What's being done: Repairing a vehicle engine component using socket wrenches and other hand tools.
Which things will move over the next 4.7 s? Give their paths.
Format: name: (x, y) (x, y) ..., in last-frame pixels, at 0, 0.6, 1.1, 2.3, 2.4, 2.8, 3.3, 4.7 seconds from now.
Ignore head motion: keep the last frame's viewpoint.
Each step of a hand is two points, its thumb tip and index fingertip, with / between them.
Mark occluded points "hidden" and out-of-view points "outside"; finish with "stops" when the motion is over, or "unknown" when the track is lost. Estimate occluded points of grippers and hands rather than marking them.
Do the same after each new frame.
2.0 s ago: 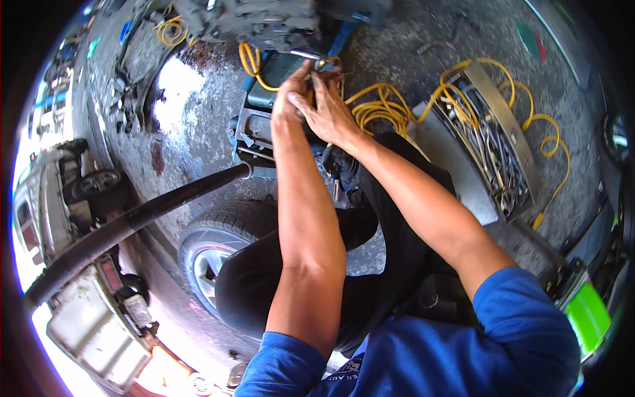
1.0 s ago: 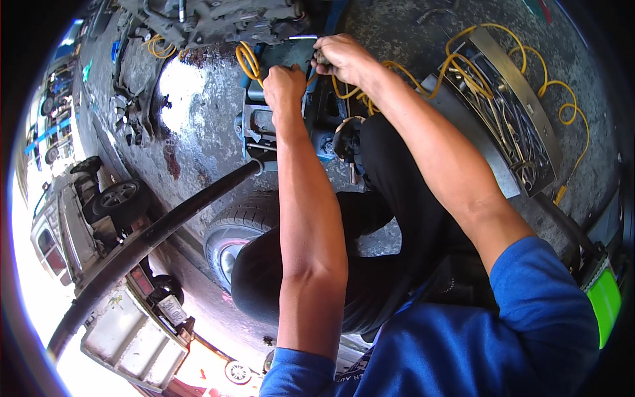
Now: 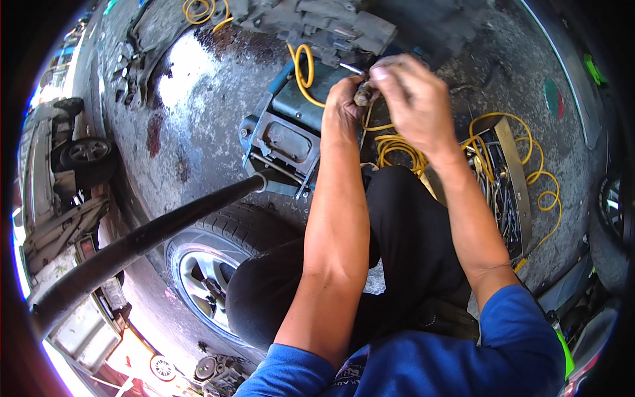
ratchet wrench with socket: (364, 89) (371, 86) (346, 96) (341, 88) (360, 82) (363, 81) (376, 84) (360, 96)
left hand: (363, 70)/(373, 72) (346, 87)/(365, 82) (366, 72)/(379, 82) (347, 68)/(358, 68) (346, 65)/(357, 67) (360, 65)/(367, 66) (362, 65)/(370, 72) (363, 67)/(360, 75)
right hand: (383, 70)/(382, 77) (318, 106)/(335, 112) (369, 78)/(366, 92) (350, 67)/(356, 81) (345, 62)/(356, 84) (349, 81)/(360, 99) (334, 101)/(338, 107) (362, 80)/(353, 93)

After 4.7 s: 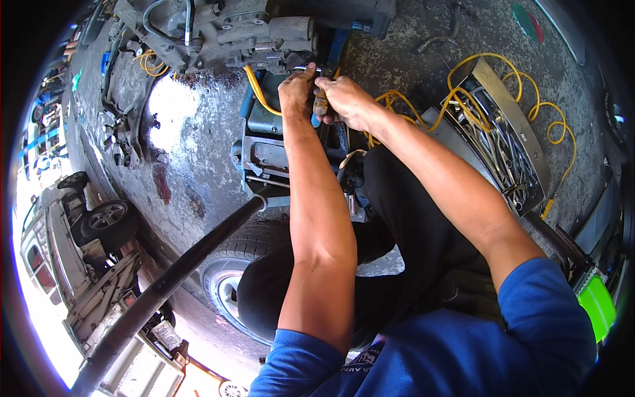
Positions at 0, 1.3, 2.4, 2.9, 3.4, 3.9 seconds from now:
ratchet wrench with socket: (321, 93) (347, 86) (315, 87) (304, 90) (290, 93) (284, 95)
left hand: (315, 63)/(316, 72) (281, 69)/(291, 60) (283, 73)/(288, 67) (274, 79)/(283, 72) (275, 70)/(288, 66) (278, 70)/(291, 63)
right hand: (313, 79)/(310, 94) (337, 88)/(335, 92) (319, 89)/(322, 84) (315, 75)/(330, 58) (300, 78)/(298, 77) (293, 80)/(290, 81)

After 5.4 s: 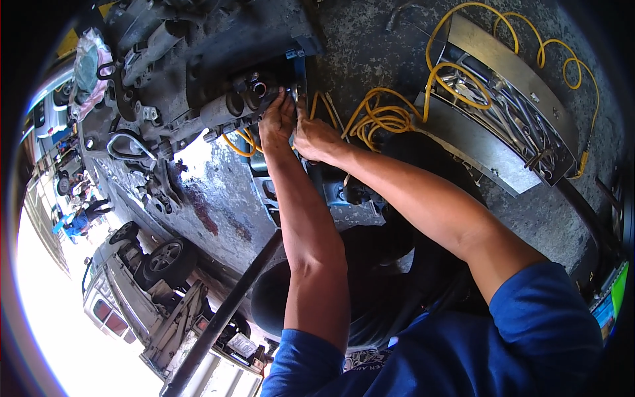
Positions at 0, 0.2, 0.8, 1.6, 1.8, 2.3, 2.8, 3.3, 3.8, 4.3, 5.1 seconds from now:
ratchet wrench with socket: (298, 114) (295, 113) (292, 113) (255, 292) (230, 284) (285, 280) (294, 282) (297, 267) (302, 272) (309, 271) (306, 261)
metal toolbox lid: (520, 73) (520, 73) (520, 73) (520, 73) (520, 73) (521, 59) (528, 45) (578, 113) stops
metal pliers: (539, 159) (539, 159) (539, 159) (539, 159) (539, 159) (539, 159) (539, 159) (539, 159) hidden hidden (569, 134)
black-handled steel tool: hidden hidden hidden hidden hidden hidden hidden (485, 87) (511, 75) (532, 62) (556, 51)
left hand: (279, 92)/(280, 90) (281, 85)/(280, 84) (277, 94)/(281, 90) (202, 286)/(218, 228) (186, 272)/(171, 199) (296, 274)/(275, 226) (306, 284)/(289, 251) (309, 268)/(295, 234) (314, 274)/(300, 243) (322, 279)/(305, 247) (314, 270)/(299, 242)
right hand: (294, 140)/(306, 100) (292, 127)/(301, 102) (293, 127)/(303, 114) (476, 143)/(471, 128) (519, 137)/(520, 130) (555, 92)/(559, 85) (548, 58)/(559, 54) (493, 95)/(511, 81) (512, 87)/(518, 67) (525, 55)/(530, 44) (554, 121)/(550, 123)

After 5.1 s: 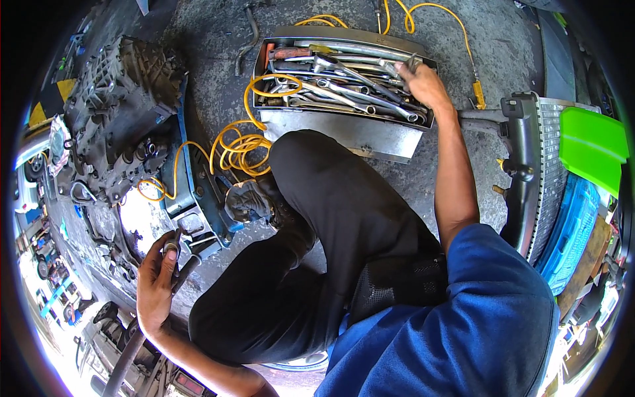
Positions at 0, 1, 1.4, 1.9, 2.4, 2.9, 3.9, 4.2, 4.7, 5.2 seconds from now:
ratchet wrench with socket: (173, 251) (174, 261) (176, 257) (180, 264) (183, 264) (178, 258) (180, 255) (181, 260) (182, 276) (182, 264)
metal pliers: (410, 66) (442, 27) (378, 18) (373, 30) (375, 21) hidden hidden hidden hidden hidden
red-handled screwdriver: (292, 54) (292, 54) (292, 54) (292, 54) (292, 54) (292, 54) (292, 54) (292, 54) (285, 53) (279, 52)
left hand: (172, 253)/(172, 242) (174, 256)/(173, 243) (177, 256)/(176, 243) (183, 265)/(180, 251) (184, 264)/(182, 250) (181, 258)/(178, 243) (181, 255)/(178, 240) (182, 260)/(180, 245) (188, 280)/(183, 265) (183, 269)/(180, 253)
right hand: (393, 67)/(401, 74) outside (367, 26)/(385, 20) (365, 36)/(378, 26) (381, 39)/(388, 26) (381, 95)/(376, 69) (362, 56)/(364, 45) (299, 53)/(302, 42) (307, 88)/(305, 69) (277, 56)/(288, 47)

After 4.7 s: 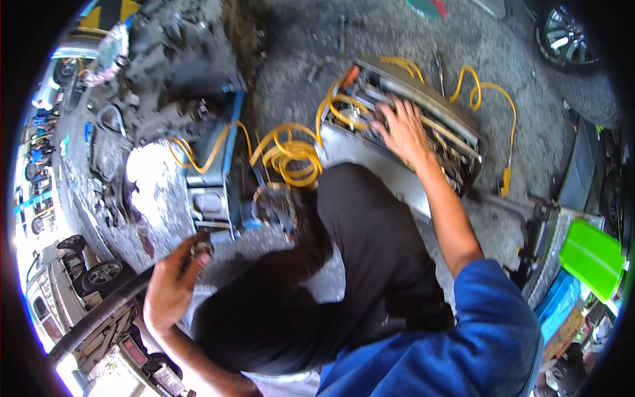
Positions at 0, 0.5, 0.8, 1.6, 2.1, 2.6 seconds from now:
ratchet wrench with socket: (202, 251) (207, 239) stops
red-handled screwdriver: (372, 85) (369, 82) (368, 91) (370, 107) (372, 100) (372, 100)
long steel pipe: (429, 107) (429, 107) (449, 121) (450, 138) (428, 109) (406, 96)
left hand: (210, 257)/(206, 239) (209, 244)/(207, 227) stops
right hand: (377, 125)/(383, 108) (362, 84)/(371, 79) (358, 96)/(363, 82) (386, 130)/(383, 113) (373, 96)/(381, 85) (413, 126)/(420, 114)

